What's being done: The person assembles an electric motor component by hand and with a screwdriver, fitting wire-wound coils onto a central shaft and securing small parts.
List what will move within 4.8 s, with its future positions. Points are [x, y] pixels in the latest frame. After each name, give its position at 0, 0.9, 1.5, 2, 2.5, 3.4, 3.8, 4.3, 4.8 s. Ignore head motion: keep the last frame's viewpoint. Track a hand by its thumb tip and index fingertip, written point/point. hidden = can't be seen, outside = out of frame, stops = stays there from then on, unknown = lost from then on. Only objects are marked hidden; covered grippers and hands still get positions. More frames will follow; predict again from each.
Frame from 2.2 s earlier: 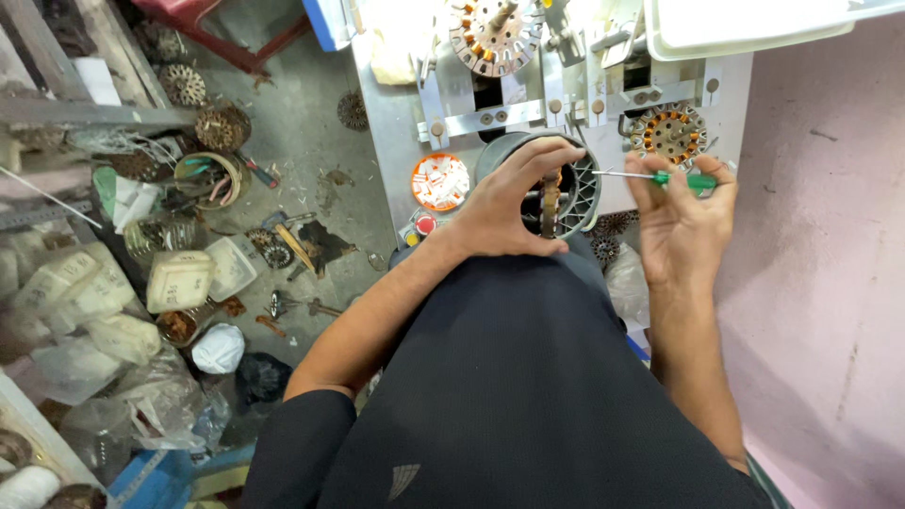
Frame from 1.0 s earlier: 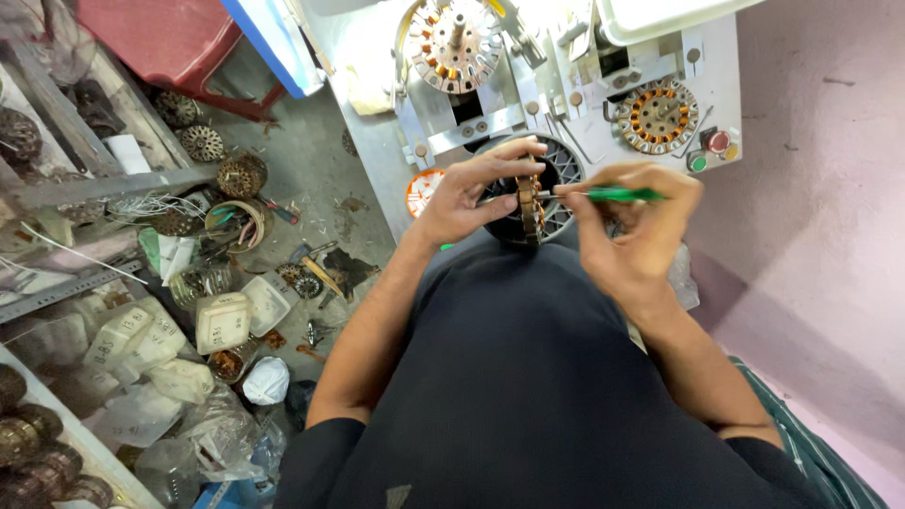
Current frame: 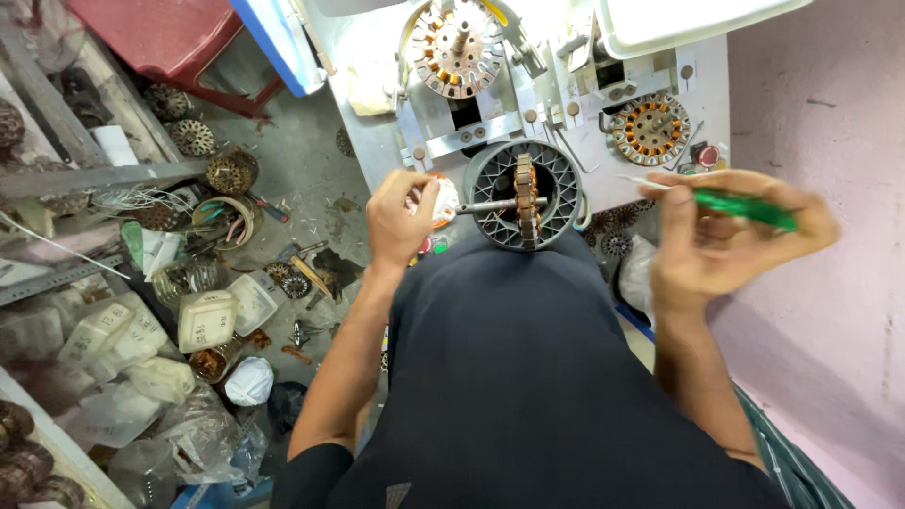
green-handled screwdriver: [714, 201] [658, 195] [655, 196] [662, 202] [558, 445] [574, 248] [595, 240] [580, 237] [568, 231]
small white insulation piece: hidden hidden hidden hidden hidden [532, 240] [549, 217] [540, 213] [536, 212]
left hand: [436, 188]/[431, 184] [429, 208]/[423, 196] [422, 206]/[423, 199] [425, 200]/[429, 192] [432, 194]/[428, 186] [524, 242]/[520, 229] [512, 222]/[524, 173] [521, 227]/[534, 186] [522, 212]/[536, 182]
right hand: [683, 194]/[763, 208] [632, 185]/[698, 171] [630, 188]/[691, 176] [637, 198]/[700, 179] [586, 466]/[586, 464] [544, 235]/[543, 228] [557, 222]/[565, 210] [548, 219]/[551, 207] [545, 218]/[543, 207]

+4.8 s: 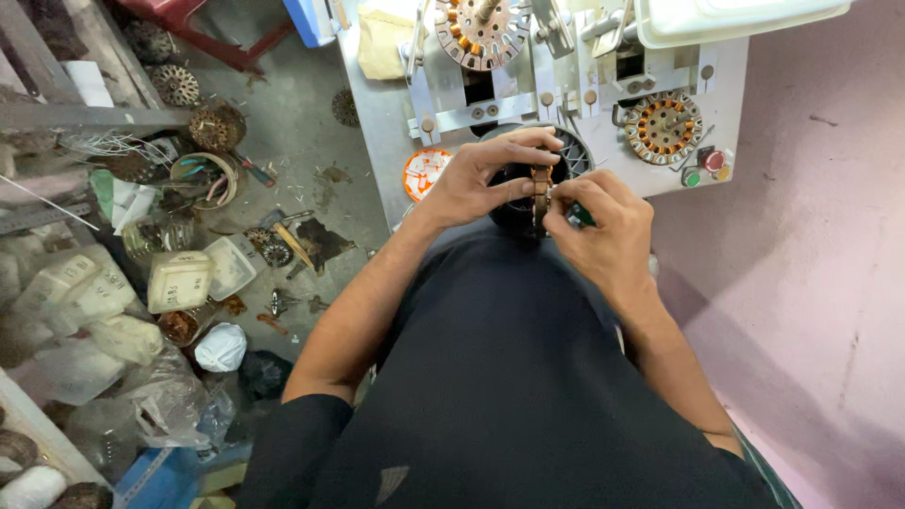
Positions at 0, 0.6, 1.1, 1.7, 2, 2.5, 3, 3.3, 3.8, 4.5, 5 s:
green-handled screwdriver: [581, 213] [594, 174] [596, 182] [627, 222] [578, 249] [598, 230] [593, 208] [614, 220] [625, 173] [633, 232] [613, 246]
left hand: [535, 190]/[553, 159] [530, 201]/[548, 162] [529, 224]/[549, 145] [536, 207]/[552, 138] [537, 200]/[558, 160] [535, 203]/[555, 164] [533, 204]/[552, 170] [532, 200]/[555, 165] [534, 193]/[558, 167] [540, 200]/[562, 163] [542, 205]/[565, 164]
right hand: [558, 198]/[558, 186] [552, 198]/[557, 184] [568, 196]/[577, 163] [596, 217]/[678, 211] [563, 240]/[598, 270] [574, 219]/[622, 242] [575, 204]/[613, 215] [587, 209]/[643, 202] [601, 176]/[658, 153] [600, 217]/[668, 228] [596, 222]/[644, 261]

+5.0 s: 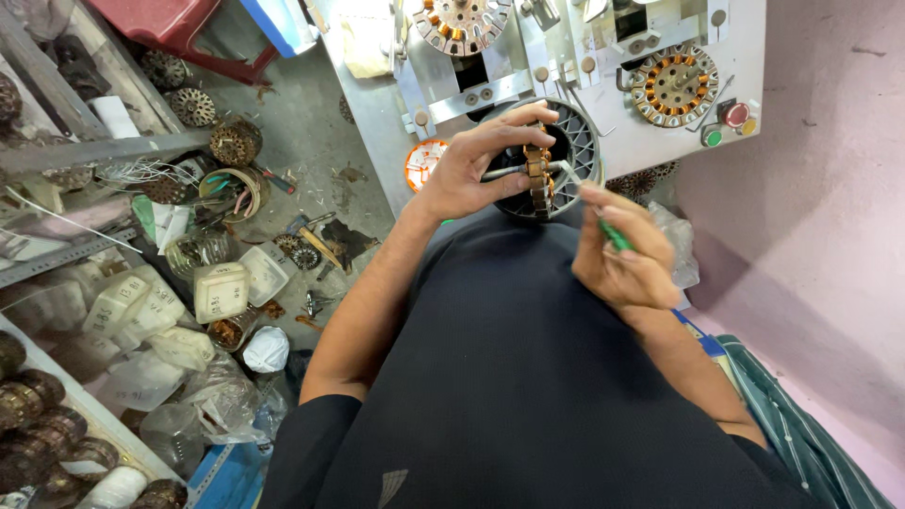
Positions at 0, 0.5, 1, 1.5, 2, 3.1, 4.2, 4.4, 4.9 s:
green-handled screwdriver: [605, 226] [665, 189] [655, 177] [650, 182] [584, 217] [636, 177] [573, 218] [580, 224] [596, 209]
small white insulation piece: hidden hidden hidden hidden hidden hidden [514, 197] [527, 205] [547, 191]
left hand: [533, 188]/[552, 142] [424, 167]/[421, 158] [448, 200]/[435, 190] [449, 192]/[440, 186] [469, 194]/[470, 190] [439, 189]/[429, 175] [504, 197]/[500, 185] [515, 207]/[515, 201] [528, 195]/[523, 180]
right hand: [588, 201]/[636, 241] [640, 179]/[722, 187] [629, 170]/[698, 170] [630, 179]/[697, 175] [539, 215]/[541, 194] [594, 163]/[597, 153] [525, 203]/[532, 194] [535, 206]/[542, 194] [557, 194]/[565, 184]

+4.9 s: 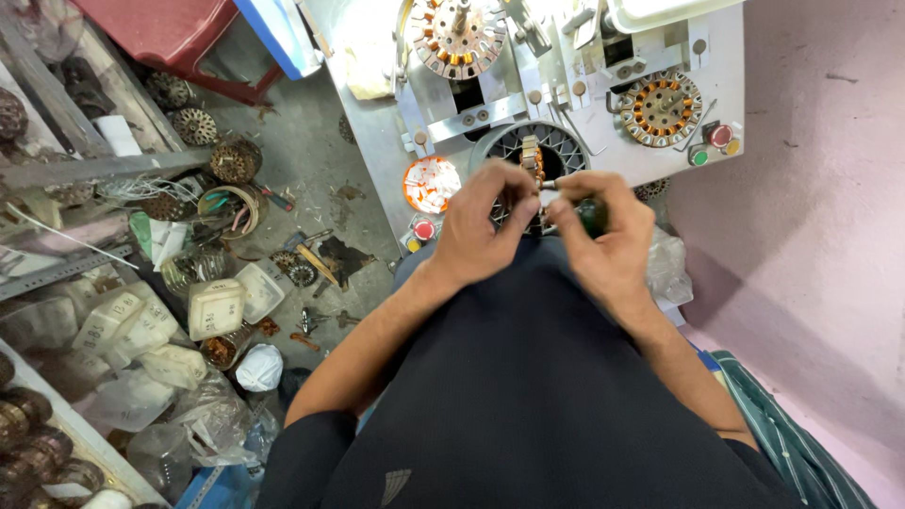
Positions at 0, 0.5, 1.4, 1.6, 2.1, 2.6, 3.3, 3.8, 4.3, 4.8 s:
green-handled screwdriver: [594, 215] [593, 223] [582, 196] [592, 182] [596, 174] [640, 169] [590, 235] [602, 192] [594, 159] [587, 193]
copper-wound stator on shaft: [533, 167] [532, 190] [528, 192] [527, 192] [529, 200] [527, 192] stops
left hand: [529, 201]/[524, 187] [531, 204]/[544, 164] [528, 194]/[543, 162] [525, 202]/[541, 162] [525, 205]/[542, 168] [547, 241]/[538, 140] [526, 201]/[542, 162] [522, 197]/[542, 161] stops
right hand: [556, 201]/[564, 191] [556, 201]/[563, 190] [550, 196]/[548, 181] [552, 199]/[547, 180] [562, 201]/[565, 186] [638, 164]/[666, 133] [569, 220]/[624, 247] [575, 191]/[626, 171] [573, 171]/[611, 131] [563, 188]/[596, 164]

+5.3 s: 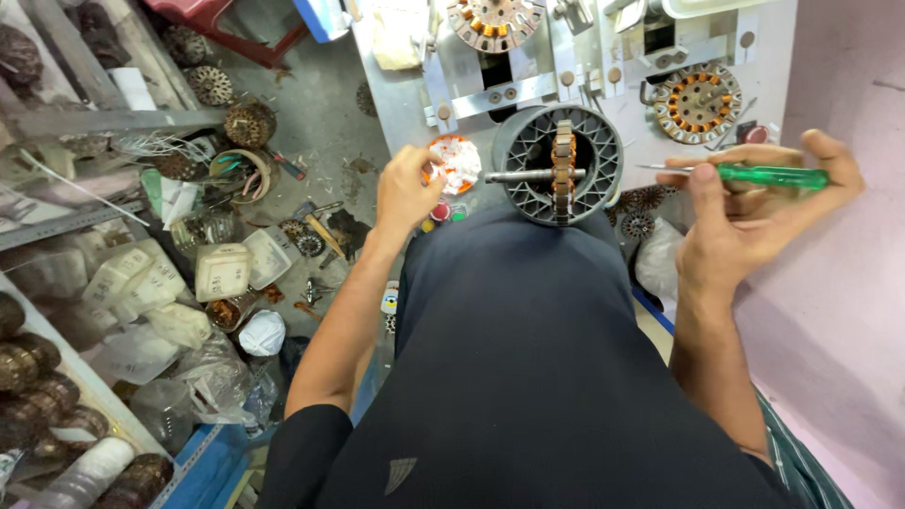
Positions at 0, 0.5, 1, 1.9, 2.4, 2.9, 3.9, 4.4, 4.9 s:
green-handled screwdriver: [735, 173] [698, 177] [646, 214] [603, 231] [615, 216] [611, 216] [617, 160] [666, 159] [656, 219]
small white insulation piece: hidden hidden [474, 178] [564, 220] [578, 183] [574, 182] hidden hidden hidden
left hand: [449, 176]/[440, 162] [458, 193]/[447, 187] [474, 169]/[462, 164] [560, 222]/[557, 207] [557, 190]/[582, 147] [559, 191]/[577, 156] [552, 193]/[575, 154] [564, 218]/[571, 121] [563, 207]/[578, 126]
right hand: [701, 172]/[797, 150] [672, 171]/[753, 147] [619, 200]/[607, 187] [572, 217]/[578, 211] [585, 189]/[594, 181] [581, 188]/[588, 179] [578, 188]/[580, 173] [650, 164]/[686, 113] [622, 210]/[713, 214]

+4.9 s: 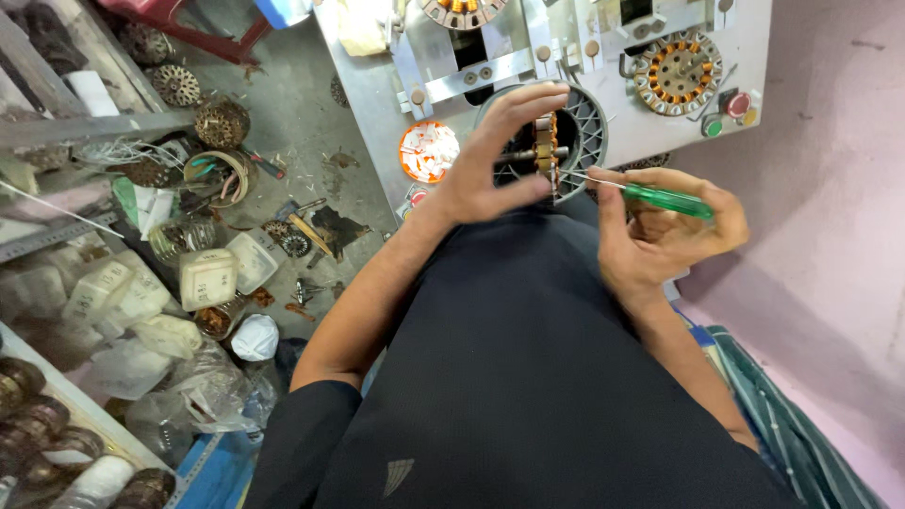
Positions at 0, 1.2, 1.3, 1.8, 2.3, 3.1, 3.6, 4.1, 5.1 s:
green-handled screwdriver: [641, 192] [628, 139] [627, 136] [623, 107] [725, 211] [695, 307] [653, 247] [590, 229] [631, 196]
small white insulation piece: hidden hidden hidden hidden hidden hidden [430, 162] [524, 213] [583, 166]
left hand: [546, 188]/[555, 102] [535, 162]/[554, 130] [535, 166]/[553, 132] [535, 165]/[554, 132] [498, 148]/[497, 116] [430, 169]/[426, 155] [430, 168]/[424, 154] [516, 221]/[526, 203] [536, 159]/[535, 116]
right hand: [606, 186]/[697, 183] [589, 141]/[662, 98] [590, 139]/[662, 94] [587, 130]/[640, 64] [657, 181]/[755, 192] [646, 306]/[714, 282] [608, 250]/[629, 180] [533, 205]/[534, 191] [590, 173]/[599, 162]

